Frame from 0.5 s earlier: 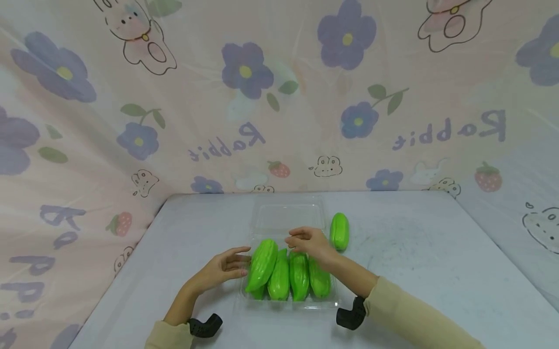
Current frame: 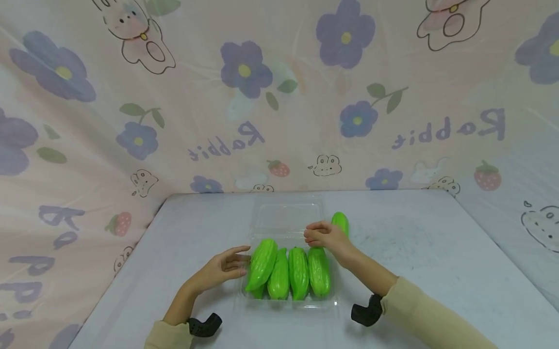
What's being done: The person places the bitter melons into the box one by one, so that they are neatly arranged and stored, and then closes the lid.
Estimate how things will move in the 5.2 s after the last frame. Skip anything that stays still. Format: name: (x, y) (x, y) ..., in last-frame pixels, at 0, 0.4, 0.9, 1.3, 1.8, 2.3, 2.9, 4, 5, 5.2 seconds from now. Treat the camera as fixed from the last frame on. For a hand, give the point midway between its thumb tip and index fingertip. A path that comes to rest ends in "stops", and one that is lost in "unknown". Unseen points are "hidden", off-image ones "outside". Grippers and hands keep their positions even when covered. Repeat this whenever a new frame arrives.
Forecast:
green bitter melon: (341, 228) (341, 228) (341, 228) (341, 228) (341, 228) (341, 228) (339, 231) (339, 230) (362, 230) (360, 232)
right hand: (309, 232) (325, 226) (340, 219) (343, 214) (347, 212) (351, 214) (349, 221) (348, 221) (371, 221) (369, 223)

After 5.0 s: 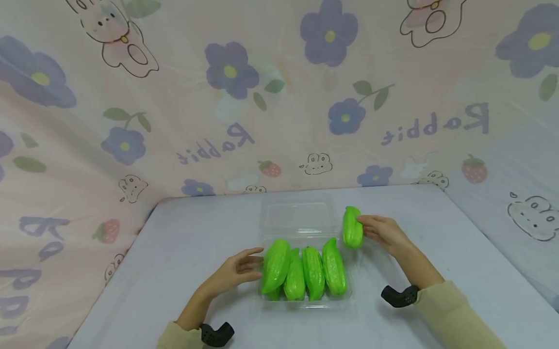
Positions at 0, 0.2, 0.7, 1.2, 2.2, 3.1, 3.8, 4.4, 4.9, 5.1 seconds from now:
green bitter melon: (352, 228) (351, 230) (343, 239) (334, 245) (319, 258) (313, 265) (312, 267) (311, 266) stops
right hand: (362, 218) (361, 220) (353, 228) (344, 232) (327, 245) (319, 250) stops

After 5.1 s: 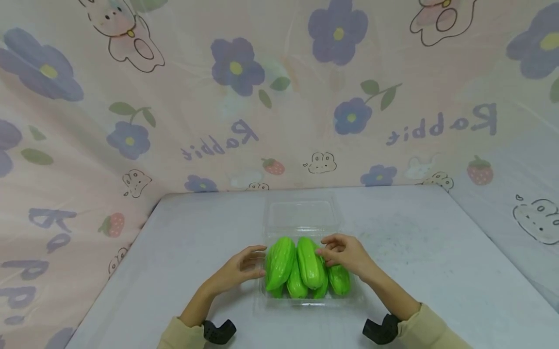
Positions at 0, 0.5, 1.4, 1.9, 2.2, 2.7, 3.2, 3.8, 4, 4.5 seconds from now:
left hand: (267, 261) (262, 249) (260, 232) (263, 231) stops
right hand: (321, 249) (335, 245) (349, 228) stops

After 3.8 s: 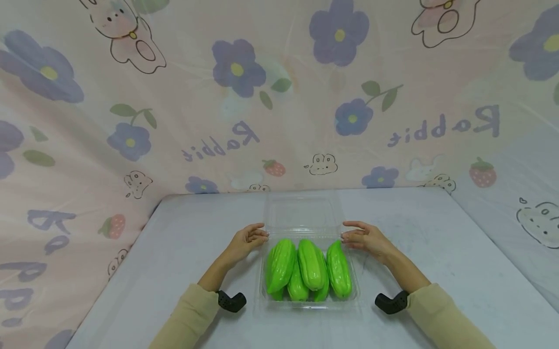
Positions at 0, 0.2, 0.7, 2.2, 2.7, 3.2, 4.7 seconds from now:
clear plastic box with hinged lid: (306, 252) (306, 251) (306, 247) stops

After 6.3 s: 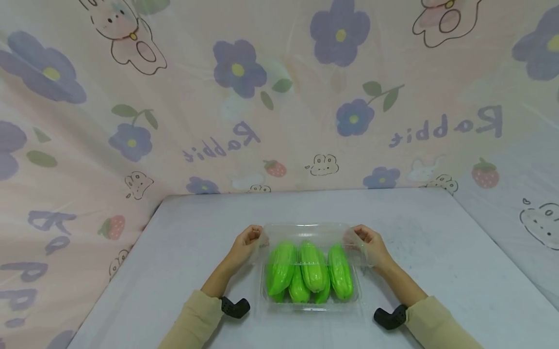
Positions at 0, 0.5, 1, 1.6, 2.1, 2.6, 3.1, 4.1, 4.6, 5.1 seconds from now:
left hand: (267, 237) (265, 233) (265, 235) (265, 240) (267, 242) (267, 242) (267, 242) (256, 267) (259, 280) (263, 291)
right hand: (351, 237) (350, 239) (349, 234) (360, 245) (364, 264) (367, 299) (362, 313) (361, 307) (361, 305) (360, 302)

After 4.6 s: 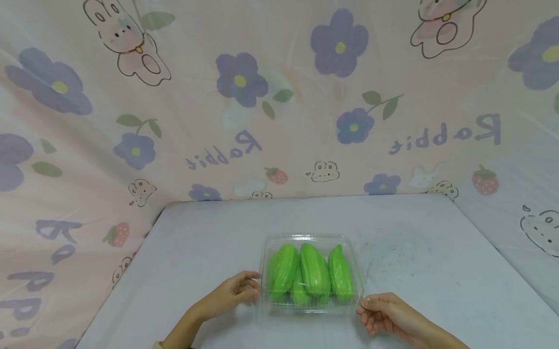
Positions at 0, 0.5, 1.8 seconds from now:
left hand: (261, 287) (265, 298) unknown

